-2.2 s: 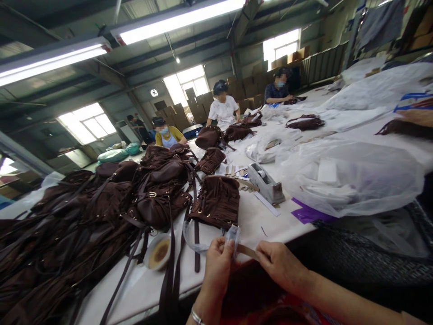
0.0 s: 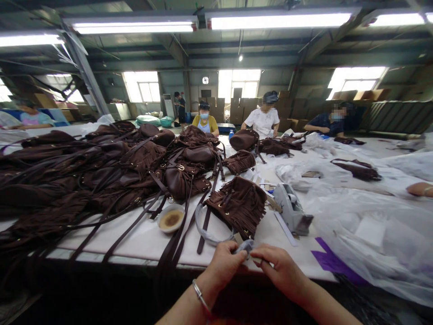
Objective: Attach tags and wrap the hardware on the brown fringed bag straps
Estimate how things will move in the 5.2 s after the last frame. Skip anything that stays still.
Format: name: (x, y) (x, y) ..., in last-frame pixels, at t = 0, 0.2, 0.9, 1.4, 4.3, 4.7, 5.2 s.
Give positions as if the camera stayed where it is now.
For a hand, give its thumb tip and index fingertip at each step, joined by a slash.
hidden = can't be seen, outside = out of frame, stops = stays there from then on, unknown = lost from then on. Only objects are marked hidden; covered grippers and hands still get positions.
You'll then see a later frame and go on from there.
brown cardboard strip: (254, 259) (244, 244) hidden hidden hidden hidden hidden
right hand: (257, 260)/(248, 258) (253, 250)/(251, 259) (247, 242)/(242, 245) (246, 253)/(247, 257) unknown

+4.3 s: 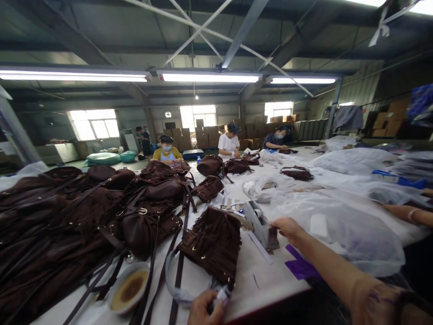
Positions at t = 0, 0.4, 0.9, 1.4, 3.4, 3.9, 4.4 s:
left hand: (224, 297)/(224, 307) (224, 297)/(225, 306) (225, 305)/(229, 308) (225, 312)/(228, 314) (81, 313)/(82, 317) outside outside/(238, 316)

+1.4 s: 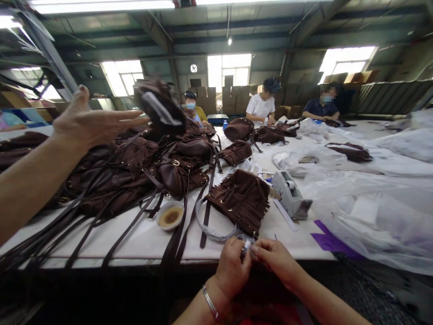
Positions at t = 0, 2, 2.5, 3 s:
left hand: (247, 251)/(249, 253) (139, 221)/(140, 224) (134, 248)/(140, 246) (256, 264)/(261, 257)

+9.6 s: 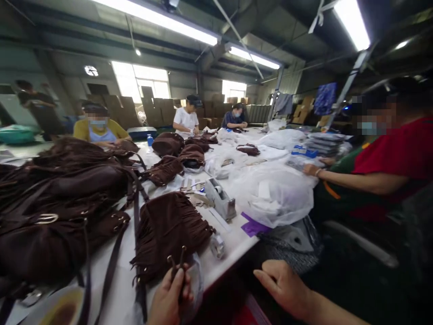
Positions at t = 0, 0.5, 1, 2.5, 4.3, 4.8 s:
left hand: (185, 269)/(185, 267) (187, 269)/(188, 270) (186, 266)/(187, 266) (171, 295)/(168, 289) (186, 279)/(190, 281) (179, 272)/(185, 280)

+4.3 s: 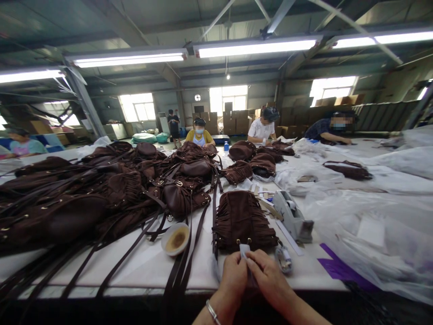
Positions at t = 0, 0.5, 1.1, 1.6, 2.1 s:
left hand: (253, 256)/(255, 261) (247, 249)/(250, 259) unknown
right hand: (249, 260)/(243, 261) (260, 286)/(248, 265) (298, 208)/(301, 214) (313, 231)/(315, 238) (247, 258)/(249, 266)

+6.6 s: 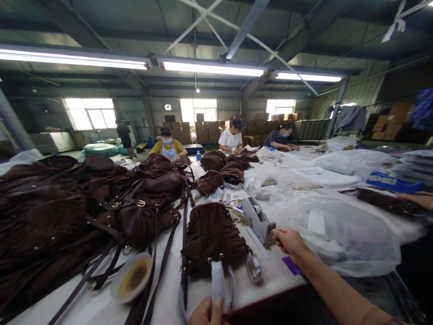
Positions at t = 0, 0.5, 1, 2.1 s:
right hand: (273, 230)/(273, 236) (225, 294)/(232, 309) (220, 295)/(225, 308) (219, 297)/(227, 306)

